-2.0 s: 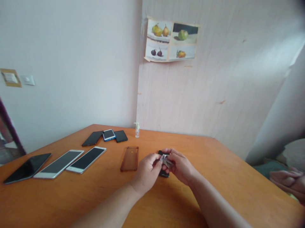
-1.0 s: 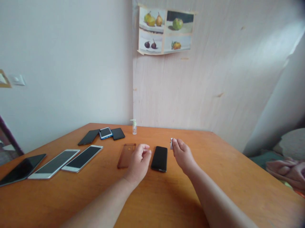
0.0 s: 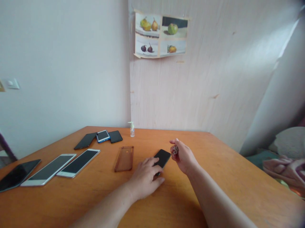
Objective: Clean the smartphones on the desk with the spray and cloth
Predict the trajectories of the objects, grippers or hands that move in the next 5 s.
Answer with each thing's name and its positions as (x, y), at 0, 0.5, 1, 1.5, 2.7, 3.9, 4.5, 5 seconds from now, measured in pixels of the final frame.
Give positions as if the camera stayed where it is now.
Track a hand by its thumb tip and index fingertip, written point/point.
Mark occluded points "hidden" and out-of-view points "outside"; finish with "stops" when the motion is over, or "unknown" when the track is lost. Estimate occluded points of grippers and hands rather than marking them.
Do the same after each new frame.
small white cleaning wipe: (174, 150) (159, 155) (149, 155) (147, 155) (158, 149) (167, 148) (156, 155) (162, 149)
black smartphone: (161, 160) (157, 165) stops
translucent brown phone case: (124, 158) (124, 158) (124, 158) (124, 158) (124, 158) (110, 156) (113, 154) (113, 154)
left hand: (162, 179)/(163, 174) (158, 161)/(156, 153) (153, 155)/(153, 156) (151, 155)/(153, 157) (146, 158)/(146, 156) (134, 154)/(133, 155) (157, 159)/(155, 161) (154, 158)/(154, 156)
right hand: (175, 139)/(172, 142) (163, 151)/(161, 142) (162, 151)/(158, 140) (156, 154)/(151, 149) (162, 151)/(161, 153) (168, 147)/(168, 150) (158, 154)/(157, 155) (164, 149)/(162, 150)

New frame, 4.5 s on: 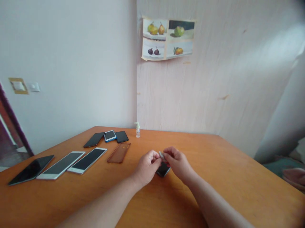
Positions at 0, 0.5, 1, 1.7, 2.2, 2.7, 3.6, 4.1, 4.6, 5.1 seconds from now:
small white cleaning wipe: (162, 156) (168, 150) (176, 148) (158, 163) (157, 162) (158, 160) (159, 158) (159, 160) (161, 159) (162, 162)
black smartphone: (164, 167) (164, 167) (164, 163) (163, 161) (162, 161) (161, 162) (160, 164) (161, 164) stops
left hand: (163, 160)/(161, 162) (160, 159)/(160, 157) (164, 177)/(159, 160) (162, 176)/(157, 160) (161, 175)/(158, 158) (160, 174)/(154, 151) (160, 176)/(153, 149) (160, 176)/(154, 151) (159, 171)/(154, 153) (158, 172)/(155, 156)
right hand: (164, 155)/(163, 156) (170, 150)/(168, 152) (178, 148)/(177, 148) (164, 167)/(158, 169) (160, 168)/(156, 164) (161, 165)/(158, 161) (162, 164)/(159, 160) (162, 167)/(160, 162) (164, 168)/(161, 161) (167, 173)/(163, 163)

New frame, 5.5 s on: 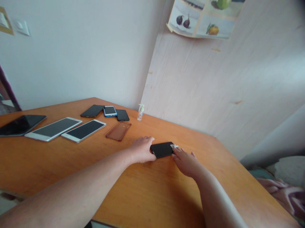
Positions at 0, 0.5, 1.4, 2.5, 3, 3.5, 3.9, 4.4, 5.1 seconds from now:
small white cleaning wipe: (174, 148) (173, 146) (162, 143) (174, 139) (174, 140) (173, 140) (166, 140) (160, 142) (173, 140)
right hand: (173, 156)/(171, 148) (170, 153)/(169, 147) (164, 152)/(160, 145) (170, 147)/(171, 139) (169, 147)/(171, 139) (168, 147)/(169, 140) (165, 148)/(163, 141) (160, 154)/(158, 144) (170, 148)/(169, 141)

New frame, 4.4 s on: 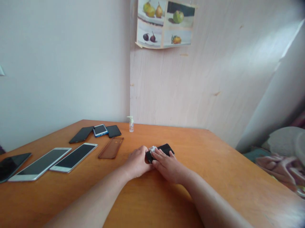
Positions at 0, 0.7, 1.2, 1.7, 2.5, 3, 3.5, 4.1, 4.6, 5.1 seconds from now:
small white cleaning wipe: (153, 150) (166, 144) (162, 147) (155, 152) (168, 151) (163, 154) (166, 152) (169, 150) (154, 157) (151, 155)
right hand: (155, 162)/(153, 152) (165, 152)/(163, 145) (162, 158)/(160, 151) (159, 166)/(155, 156) (168, 164)/(164, 154) (165, 169)/(160, 159) (167, 164)/(165, 161) (167, 160)/(166, 156) (159, 169)/(153, 163) (157, 169)/(151, 161)

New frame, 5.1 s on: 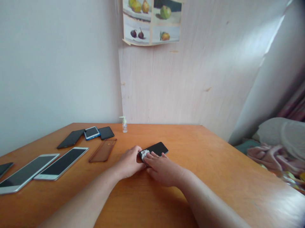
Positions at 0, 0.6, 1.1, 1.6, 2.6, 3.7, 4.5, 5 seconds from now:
small white cleaning wipe: (144, 155) (145, 151) (145, 147) (146, 148) (159, 148) (159, 152) (160, 149) (154, 156)
right hand: (151, 168)/(144, 160) (149, 162)/(143, 154) (149, 159)/(144, 150) (150, 160)/(145, 150) (159, 160)/(155, 152) (162, 160)/(157, 153) (164, 146)/(163, 147) (158, 154)/(155, 155)

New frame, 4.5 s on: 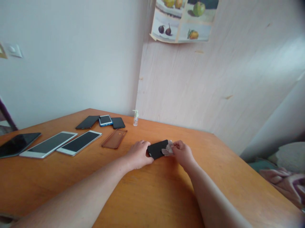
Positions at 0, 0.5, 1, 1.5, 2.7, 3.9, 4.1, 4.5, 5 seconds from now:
small white cleaning wipe: (168, 149) (162, 154) (166, 147) (162, 146) (167, 146) (168, 150) (167, 149) (164, 148) (165, 144)
left hand: (152, 159)/(151, 149) (153, 161)/(152, 150) (154, 161)/(152, 151) (155, 161)/(151, 141) (154, 161)/(151, 141) (153, 160)/(153, 150) stops
right hand: (172, 146)/(171, 147) (166, 153)/(162, 153) (166, 152)/(165, 147) (163, 152)/(163, 144) (167, 151)/(167, 147) (169, 154)/(168, 151) (157, 161)/(151, 153) (167, 153)/(164, 146) (167, 151)/(164, 142)

